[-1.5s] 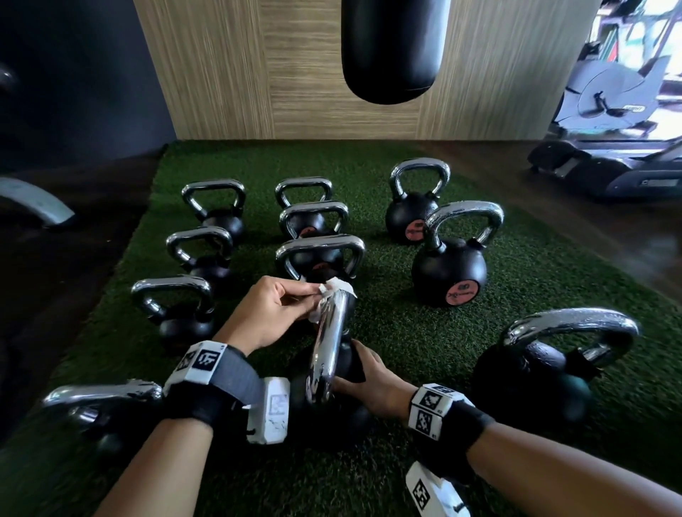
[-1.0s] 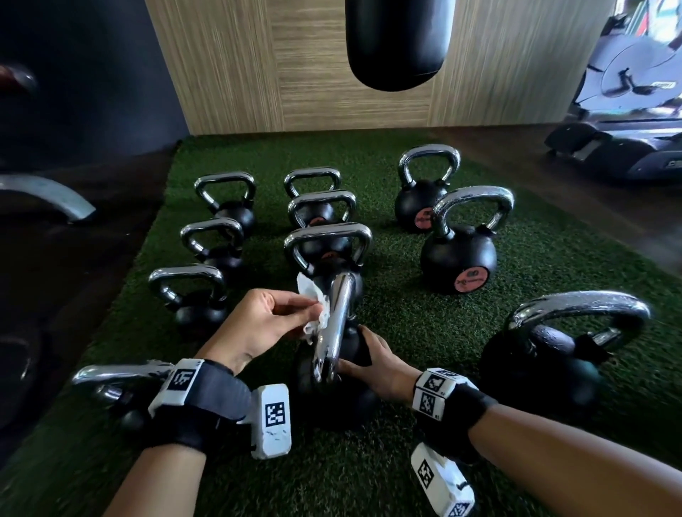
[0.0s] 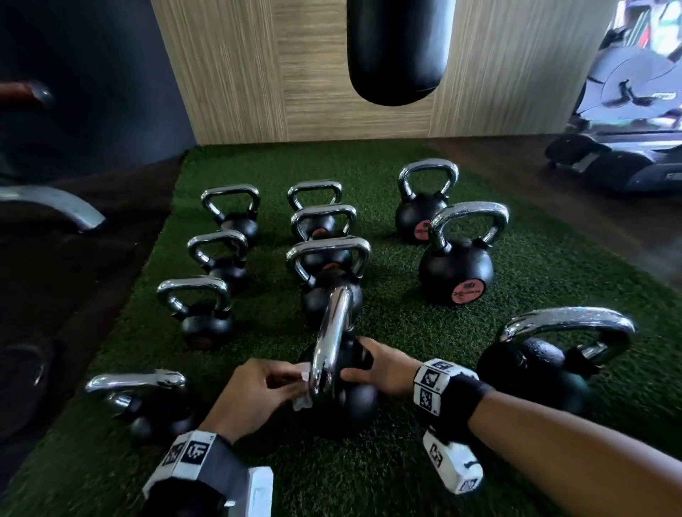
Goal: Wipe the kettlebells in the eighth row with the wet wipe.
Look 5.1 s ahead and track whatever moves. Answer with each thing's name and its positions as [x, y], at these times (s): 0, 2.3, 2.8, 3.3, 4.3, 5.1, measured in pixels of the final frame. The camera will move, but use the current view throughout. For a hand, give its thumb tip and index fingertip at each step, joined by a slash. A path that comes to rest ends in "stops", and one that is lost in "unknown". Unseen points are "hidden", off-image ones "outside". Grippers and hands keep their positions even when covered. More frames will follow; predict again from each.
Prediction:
white wet wipe: [303, 386] [341, 290] [328, 333] [334, 393] [335, 389] [348, 325]
right hand: [344, 372]/[351, 347] [363, 305]/[346, 287] [341, 348]/[335, 329] [332, 405]/[341, 388] [336, 377]/[326, 381] [330, 338]/[342, 329]

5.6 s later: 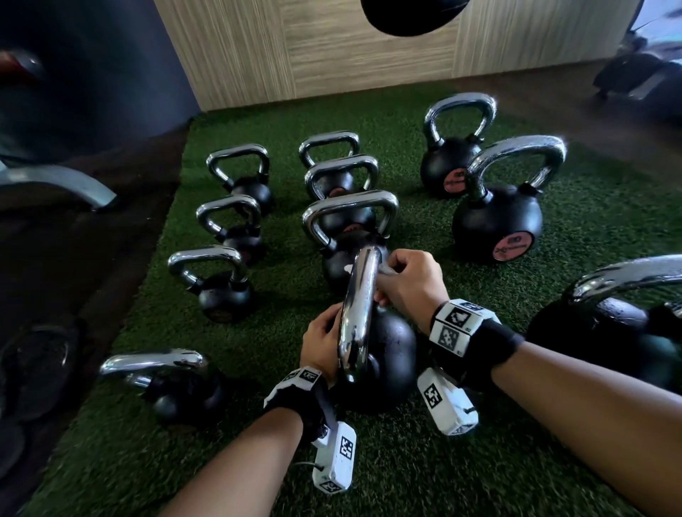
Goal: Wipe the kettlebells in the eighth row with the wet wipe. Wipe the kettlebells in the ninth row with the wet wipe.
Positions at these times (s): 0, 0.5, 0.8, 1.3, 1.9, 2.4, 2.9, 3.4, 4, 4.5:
white wet wipe: [382, 269] [389, 278] [394, 284] [409, 291] [432, 301] [434, 294] [671, 229] outside outside outside
black kettlebell with chrome handle: [370, 343] [369, 343] [365, 349] [372, 350] [374, 350] [392, 332] [365, 345] stops
black kettlebell with chrome handle: [613, 328] [613, 328] [613, 328] [613, 328] [613, 328] [613, 328] [613, 328] [667, 320] [679, 336] [680, 340]
left hand: [352, 327]/[354, 320] [348, 330]/[347, 316] [351, 263]/[352, 271] [366, 344]/[364, 297] [338, 307]/[375, 274] [385, 283]/[403, 237] [547, 324]/[528, 258] [629, 330]/[574, 318] [603, 319]/[582, 300] [599, 319]/[590, 300]
right hand: [370, 277]/[382, 284] [361, 292]/[372, 304] [392, 282]/[400, 265] [382, 273]/[366, 265] [429, 312]/[418, 295] [421, 305]/[410, 267] [656, 243]/[647, 232] outside outside outside

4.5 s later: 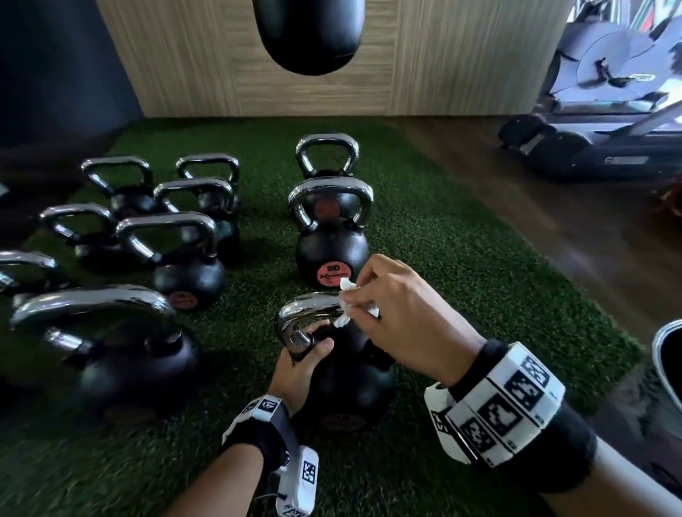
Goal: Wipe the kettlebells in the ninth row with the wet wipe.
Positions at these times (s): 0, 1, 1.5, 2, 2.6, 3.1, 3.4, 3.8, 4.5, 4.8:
white wet wipe: [352, 301] [413, 321] [399, 357] [356, 376] [328, 285] [326, 285] [284, 298] [288, 354] [313, 315] [324, 298]
black kettlebell with chrome handle: [343, 365] [341, 364] [340, 364] [333, 367] [333, 367] [340, 366] [337, 365] [333, 364] [333, 360] [329, 353]
left hand: [330, 344]/[331, 326] [328, 343]/[328, 328] [329, 341]/[327, 333] [331, 351]/[352, 351] [320, 292]/[326, 270] [322, 298]/[330, 278] [274, 305]/[281, 290] [284, 348]/[281, 337] [325, 299]/[322, 296] [322, 297]/[327, 296]
right hand: [348, 303]/[335, 301] [408, 324]/[403, 312] [403, 365]/[407, 349] [364, 390]/[368, 362] [395, 327]/[423, 289] [366, 352]/[372, 335] [365, 351]/[372, 336] [364, 355]/[372, 338] [367, 401]/[353, 386] [334, 353]/[349, 314]

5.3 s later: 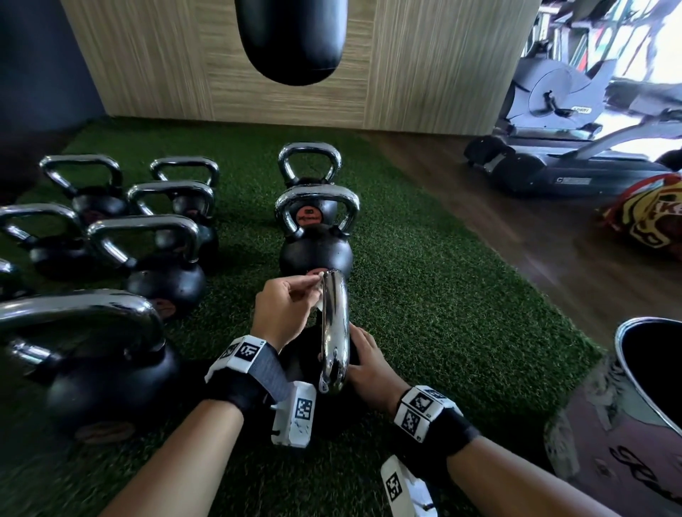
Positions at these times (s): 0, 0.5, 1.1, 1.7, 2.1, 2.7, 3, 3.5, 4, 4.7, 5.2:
white wet wipe: [319, 290] [324, 287] [317, 373] [310, 388] [298, 345] [338, 333] [380, 314] [356, 312] [351, 298] [341, 286] [322, 357]
left hand: [321, 282]/[323, 274] [323, 293]/[323, 279] [316, 383]/[318, 354] [311, 392]/[315, 370] [289, 379]/[281, 355] [313, 374]/[309, 329] [361, 405]/[311, 329] [338, 398]/[319, 327] [334, 392]/[308, 329] [338, 394]/[315, 331] [333, 397]/[318, 330]
right hand: [327, 361]/[342, 318] [327, 359]/[344, 318] [327, 358]/[343, 319] [337, 342]/[345, 322] [332, 351]/[330, 320] [345, 344]/[343, 317] [377, 324]/[380, 311] [353, 313]/[362, 316] [350, 293]/[347, 292] [356, 300]/[339, 283] [321, 371]/[325, 353]

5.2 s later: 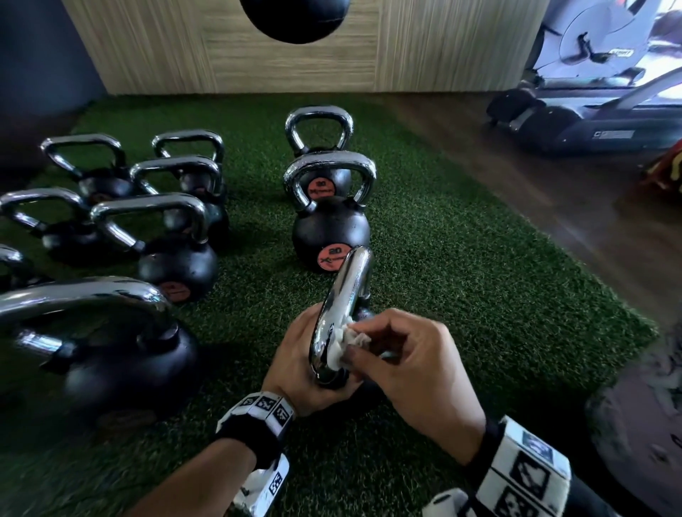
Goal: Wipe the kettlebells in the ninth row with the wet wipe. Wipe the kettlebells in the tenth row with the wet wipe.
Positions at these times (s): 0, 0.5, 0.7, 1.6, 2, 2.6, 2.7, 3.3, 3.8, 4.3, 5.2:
white wet wipe: [344, 344] [342, 379] [349, 358] [355, 322] [348, 298] [340, 270] [336, 278] [377, 274] [410, 293] [424, 258] [380, 144]
black kettlebell with chrome handle: [343, 333] [344, 332] [343, 332] [342, 336] [345, 335] [347, 333] [347, 334] [352, 336] [350, 340] [346, 332] [351, 269]
left hand: [358, 382]/[337, 312] [344, 383]/[333, 318] [359, 378]/[332, 306] [360, 375]/[335, 309] [361, 373]/[332, 303] [362, 375]/[330, 302] [363, 376]/[328, 301] [374, 351]/[350, 266] [322, 311]/[375, 251] [349, 297]/[361, 243] [305, 224]/[278, 207]
right hand: [344, 359]/[348, 339] [342, 382]/[343, 367] [353, 357]/[336, 345] [336, 326]/[340, 306] [347, 298]/[360, 291] [359, 283]/[365, 288] [354, 285]/[362, 293] [376, 269]/[351, 231] [403, 292]/[399, 272] [417, 266]/[413, 239] [371, 147]/[371, 132]

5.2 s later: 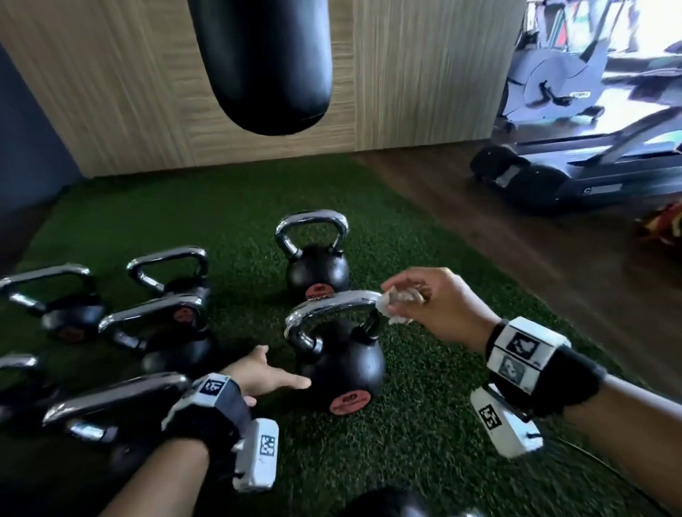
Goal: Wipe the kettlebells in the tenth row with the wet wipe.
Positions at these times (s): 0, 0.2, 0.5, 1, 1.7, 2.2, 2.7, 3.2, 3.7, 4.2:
white wet wipe: [397, 305] [380, 290] [364, 298] [340, 299] [396, 304] [394, 331] [413, 362] [367, 304] [351, 293] [299, 310]
left hand: [313, 384]/[277, 345] [338, 363]/[323, 345] [334, 339]/[328, 342] [334, 338]/[326, 321] [333, 338]/[325, 321] [333, 335]/[324, 322] [351, 353]/[347, 359] [355, 292]/[368, 290] [354, 294]/[350, 282] [297, 311]/[295, 302]
right hand: [387, 308]/[385, 290] [372, 298]/[371, 280] [359, 299]/[354, 293] [339, 298]/[327, 299] [387, 301]/[383, 304] [388, 328]/[393, 328] [405, 357]/[400, 355] [360, 301]/[370, 287] [376, 340]/[375, 323] [360, 347]/[363, 328]

